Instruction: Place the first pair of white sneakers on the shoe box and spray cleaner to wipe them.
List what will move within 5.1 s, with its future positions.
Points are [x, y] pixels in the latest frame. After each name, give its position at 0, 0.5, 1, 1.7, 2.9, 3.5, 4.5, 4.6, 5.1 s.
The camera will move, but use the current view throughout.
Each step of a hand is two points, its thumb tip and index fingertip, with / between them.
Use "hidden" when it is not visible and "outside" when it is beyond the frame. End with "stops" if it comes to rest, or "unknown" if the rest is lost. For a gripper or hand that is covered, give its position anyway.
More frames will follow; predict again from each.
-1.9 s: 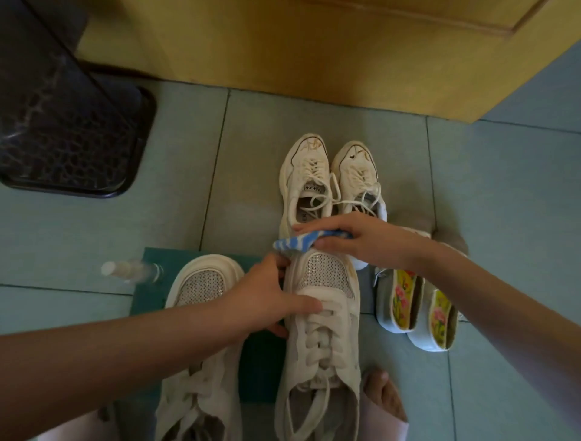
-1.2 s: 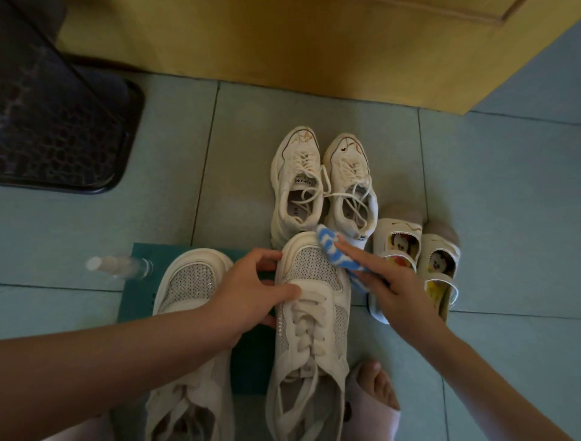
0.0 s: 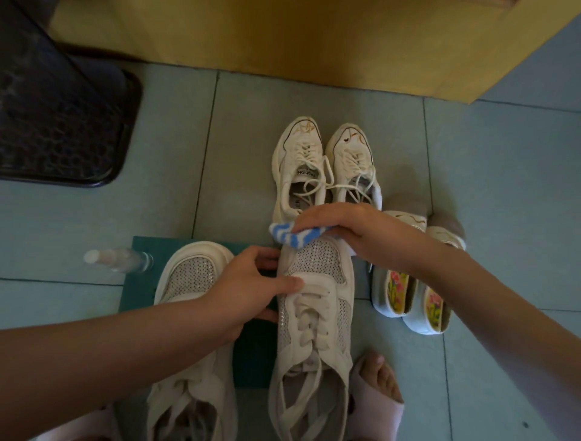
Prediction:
blue and white striped cloth: [295, 235] [354, 285] [357, 231] [365, 338] [304, 231] [364, 295] [353, 268] [352, 273] [347, 376]
white mesh sneaker: [313, 335] [312, 335] [314, 338] [313, 338] [312, 341] [310, 332] [313, 349] stops
left hand: [306, 276]/[287, 250] [305, 278]/[290, 250] [307, 278]/[292, 254] [304, 278]/[290, 254] [305, 277]/[278, 249] [301, 275]/[289, 251] [330, 331]/[294, 274] [329, 333]/[296, 277] [310, 327]/[288, 274]
right hand: [320, 228]/[293, 224] [371, 311]/[351, 273] [375, 249]/[360, 215] [382, 346]/[360, 329] [331, 239]/[300, 226] [381, 306]/[362, 265] [353, 285]/[354, 246] [340, 289]/[350, 251] [344, 383]/[331, 353]

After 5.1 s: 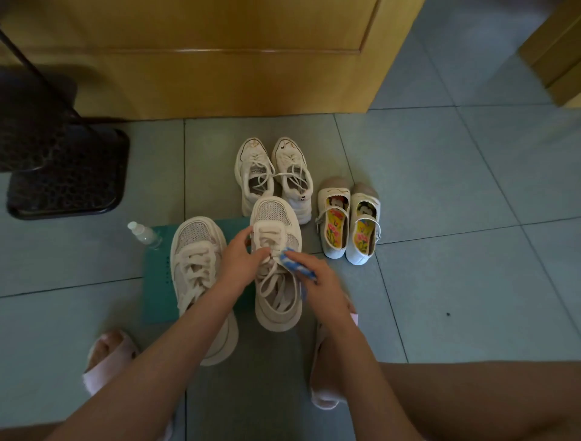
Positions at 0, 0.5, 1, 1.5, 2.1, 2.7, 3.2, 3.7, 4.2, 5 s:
blue and white striped cloth: [296, 266] [307, 242] [299, 300] [311, 292] [265, 361] [213, 236] [239, 223] [270, 201] [268, 258] [274, 339]
left hand: [270, 246]/[253, 223] [307, 259]/[253, 229] [283, 260]/[254, 229] [282, 259]/[260, 230] [288, 242]/[261, 230] [207, 215]/[212, 210] [238, 202]/[238, 194] [270, 206]/[275, 194] [268, 267]/[272, 250] [275, 334]/[265, 317]
right hand: [296, 272]/[283, 253] [300, 250]/[299, 228] [294, 308]/[290, 279] [311, 294]/[312, 267] [270, 354]/[270, 328] [252, 248]/[287, 222] [280, 253]/[295, 228] [282, 259]/[289, 233] [289, 250]/[298, 231] [272, 253]/[285, 235]

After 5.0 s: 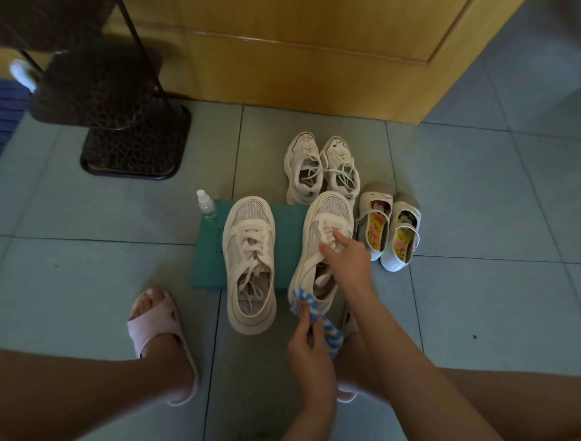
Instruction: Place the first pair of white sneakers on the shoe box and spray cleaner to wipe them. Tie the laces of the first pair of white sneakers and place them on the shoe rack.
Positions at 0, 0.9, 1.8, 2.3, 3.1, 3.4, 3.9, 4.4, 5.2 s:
blue and white striped cloth: [318, 320] [319, 241] [200, 248] [199, 240] [156, 267] stops
white mesh sneaker: [321, 256] [316, 255] [305, 256] stops
left hand: [317, 316]/[307, 300] [290, 227]/[294, 220] [210, 246]/[210, 242] [217, 242]/[214, 226] [251, 256]/[249, 241] [221, 229]/[220, 217] [230, 219]/[230, 208] [242, 212]/[255, 183] [258, 249]/[253, 241]
right hand: [322, 241]/[334, 227] [313, 247]/[319, 227] [322, 226]/[310, 220] [263, 262]/[254, 246] [247, 237]/[246, 239] [259, 268]/[251, 256] [265, 238]/[264, 243] [291, 193]/[280, 216] [261, 224]/[262, 228]

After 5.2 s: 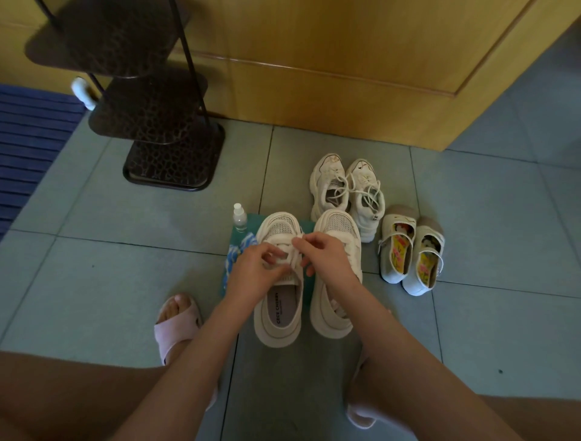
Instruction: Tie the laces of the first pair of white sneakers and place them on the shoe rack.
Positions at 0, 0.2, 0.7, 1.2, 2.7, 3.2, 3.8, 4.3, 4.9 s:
left hand: [290, 264]/[285, 255] [291, 261]/[289, 253] [294, 254]/[296, 252] [285, 251]/[287, 245] [281, 259]/[283, 249] [284, 258]/[283, 253] [280, 266]/[279, 255] [277, 278]/[270, 281] [261, 238]/[281, 250]
right hand: [295, 240]/[295, 244] [298, 240]/[296, 242] [289, 237]/[286, 238] [289, 257]/[293, 270] [330, 236]/[317, 238] [290, 262]/[289, 259] [302, 266]/[308, 263] [301, 259]/[304, 263] [308, 257]/[312, 260]

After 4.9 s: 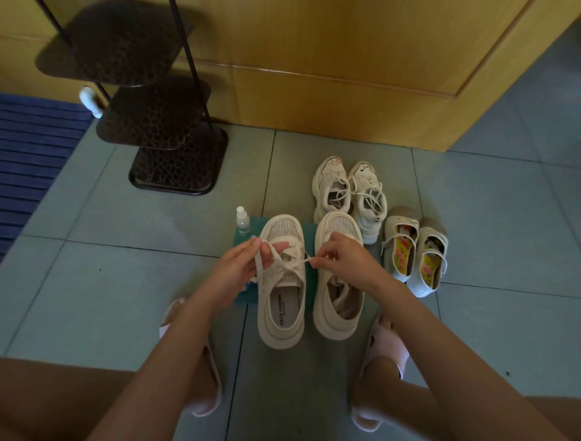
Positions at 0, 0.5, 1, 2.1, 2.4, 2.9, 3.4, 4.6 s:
left hand: [263, 240]/[283, 252] [274, 243]/[288, 242] [293, 250]/[297, 256] [289, 261]/[288, 252] [283, 262]/[284, 251] [283, 260]/[284, 249] [273, 260]/[273, 257] [268, 260]/[270, 258]
right hand: [310, 259]/[315, 262] [306, 258]/[308, 260] [284, 242]/[282, 237] [295, 257]/[289, 251] [286, 260]/[284, 261] [293, 264]/[289, 247] [299, 258]/[298, 261] [307, 263]/[312, 272]

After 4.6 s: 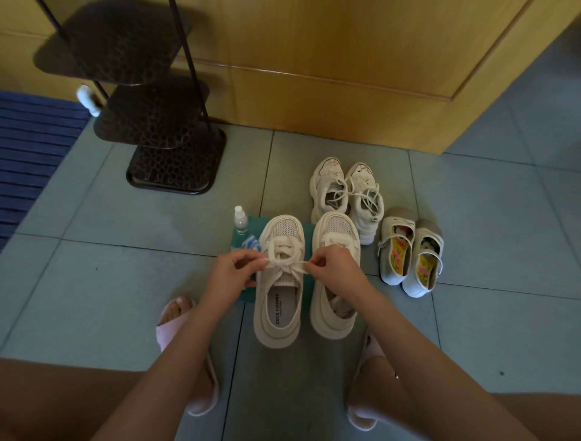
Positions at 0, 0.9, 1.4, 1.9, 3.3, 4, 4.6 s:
left hand: [266, 260]/[268, 257] [259, 255]/[256, 260] [256, 252]/[259, 256] [314, 253]/[321, 249] [323, 236]/[323, 230] [323, 239]/[322, 232] [334, 241]/[336, 240]
right hand: [305, 262]/[310, 271] [307, 263]/[312, 272] [304, 262]/[305, 266] [344, 271]/[345, 267] [347, 274]/[340, 266] [345, 273]/[344, 270] [354, 238]/[353, 236]

